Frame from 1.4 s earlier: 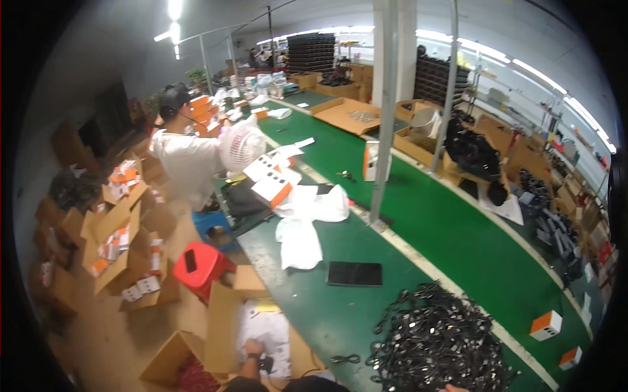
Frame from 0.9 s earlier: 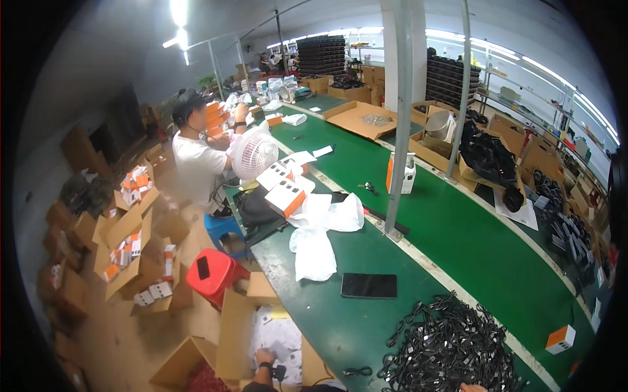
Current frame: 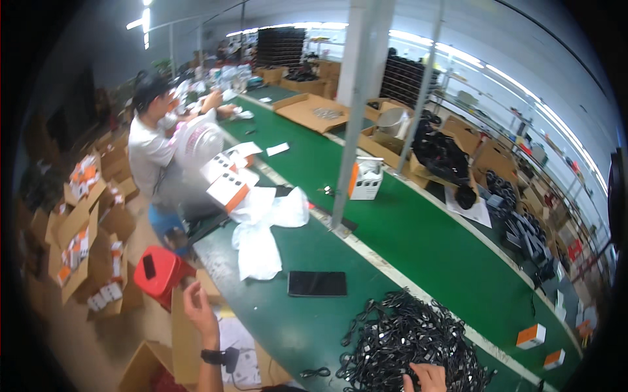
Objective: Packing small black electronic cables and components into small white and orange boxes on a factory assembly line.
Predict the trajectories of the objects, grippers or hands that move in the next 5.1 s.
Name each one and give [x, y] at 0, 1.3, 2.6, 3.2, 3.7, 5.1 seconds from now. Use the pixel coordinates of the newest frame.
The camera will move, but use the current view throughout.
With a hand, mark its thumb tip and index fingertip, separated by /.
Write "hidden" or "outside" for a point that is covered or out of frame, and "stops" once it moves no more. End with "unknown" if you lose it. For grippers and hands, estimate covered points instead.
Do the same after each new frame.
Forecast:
white and orange box: [366, 179] [366, 179] [407, 227] [422, 243] [434, 249] [501, 303]
small coiled black cable: [327, 191] [422, 237] hidden hidden hidden hidden
left hand: [210, 294]/[202, 286] [391, 242]/[391, 235] [411, 240]/[410, 206] [429, 236]/[438, 228] [439, 249]/[448, 242] [412, 314]/[419, 296]
right hand: [412, 377]/[418, 365] [441, 349]/[452, 332] [425, 223]/[425, 222] [442, 249]/[443, 243] [450, 253]/[450, 247] [477, 336]/[477, 320]

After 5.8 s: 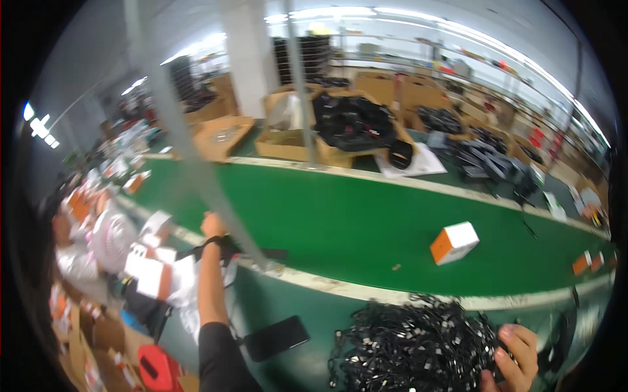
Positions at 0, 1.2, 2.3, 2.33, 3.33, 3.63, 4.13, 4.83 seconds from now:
left hand: [237, 220]/[228, 215] outside/[231, 376] outside/[282, 386] outside/[306, 389] outside outside [275, 375]/[271, 372] [276, 363]/[272, 360]
right hand: [491, 366]/[492, 348] outside outside outside outside/[470, 391] outside outside outside

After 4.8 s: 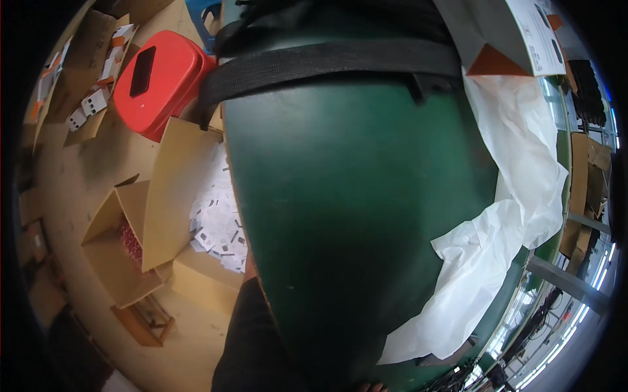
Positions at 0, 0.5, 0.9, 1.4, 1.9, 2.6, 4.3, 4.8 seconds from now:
yellow sticker sheet: [247, 183] [247, 193] [223, 341] outside [401, 272] [370, 198] [340, 187] [419, 312]
left hand: [285, 184]/[283, 173] [239, 201]/[225, 188] [189, 332]/[185, 305] outside [416, 241]/[407, 120] [361, 157]/[354, 103] [343, 121]/[357, 90] [371, 175]/[374, 90]
right hand: outside/[323, 389] [314, 391]/[333, 365] outside unknown

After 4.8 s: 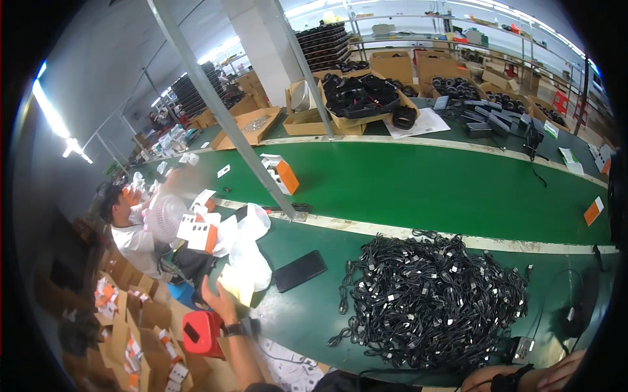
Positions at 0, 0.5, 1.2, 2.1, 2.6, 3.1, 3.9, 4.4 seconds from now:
white and orange box: [281, 174] [281, 174] [281, 174] [281, 174] [281, 174] [281, 174] [367, 183] [297, 302]
left hand: [221, 283]/[209, 277] [375, 304]/[394, 294] [336, 101]/[432, 111] [117, 49]/[150, 14] [156, 70]/[178, 46] [220, 130]/[230, 109] [370, 199]/[367, 180] [312, 317]/[290, 294]

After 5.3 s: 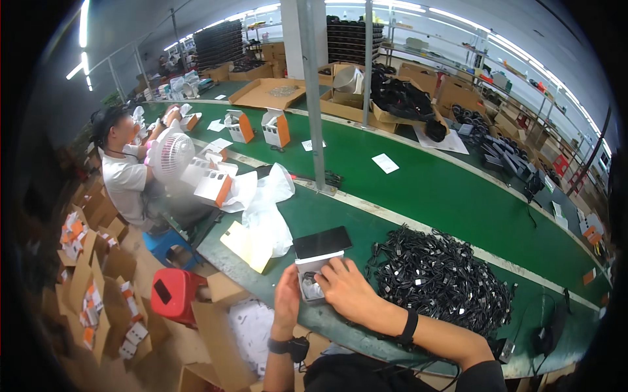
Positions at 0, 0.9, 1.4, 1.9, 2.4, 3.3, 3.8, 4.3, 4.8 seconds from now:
white and orange box: [316, 278] [331, 283] [331, 278] [337, 276] [483, 194] [506, 214] [511, 225] [533, 213] [533, 213]
white paper leaflet: [385, 163] [385, 163] [385, 163] [385, 163] [385, 163] [453, 188] [447, 199] [371, 169] [358, 176]
white leaflet with black print: [312, 145] [312, 145] [312, 145] [312, 145] [312, 145] [455, 183] [449, 196] [366, 172] [353, 179]
small coiled black cable: hidden [367, 183] [367, 183] [367, 183] [367, 183] [367, 183] [367, 183] [367, 183] [470, 188]
left hand: [314, 287]/[303, 262] [324, 293]/[321, 280] [321, 297]/[323, 286] [318, 304]/[321, 290] [368, 189]/[363, 174] [448, 199]/[451, 189] [441, 208]/[445, 193] [372, 184]/[367, 176] [359, 193]/[358, 183]
right hand: [332, 291]/[324, 275] [348, 298]/[347, 289] [352, 290]/[350, 278] [340, 296]/[333, 278] [474, 216]/[483, 196] [503, 245]/[511, 226] [511, 250]/[520, 231] [454, 221]/[457, 206] [454, 224]/[457, 220]

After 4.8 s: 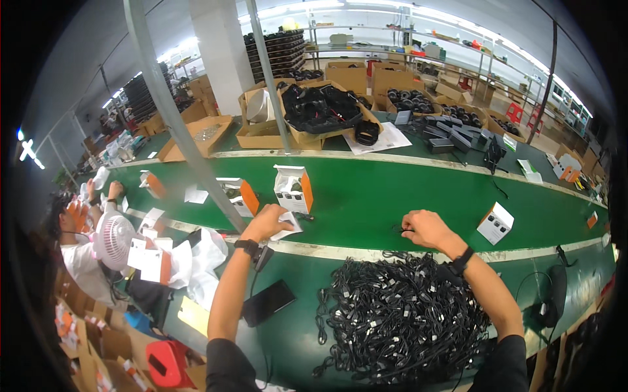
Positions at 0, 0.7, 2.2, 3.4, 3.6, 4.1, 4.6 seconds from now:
white and orange box: [293, 189] [293, 189] [362, 194] [400, 201] [404, 200] [417, 201] [433, 199]
white and orange box: [238, 197] [238, 197] [238, 197] [238, 197] [238, 197] [360, 203] [374, 210]
white paper leaflet: [286, 226] [327, 244] hidden hidden hidden hidden hidden
white leaflet with black print: [286, 226] [329, 241] hidden hidden hidden hidden hidden
small coiled black cable: [402, 230] [421, 306] [356, 186] hidden hidden hidden hidden
left hand: [303, 231]/[301, 220] [335, 237]/[332, 226] [317, 263]/[319, 245] [399, 201]/[402, 190] [400, 205]/[407, 194] [349, 197]/[353, 183] [362, 204]/[363, 196]
right hand: [414, 237]/[418, 231] [427, 274]/[429, 265] [372, 182]/[371, 182] [411, 203]/[410, 196] [415, 207]/[414, 200] [434, 206]/[433, 197] [424, 217]/[422, 209]

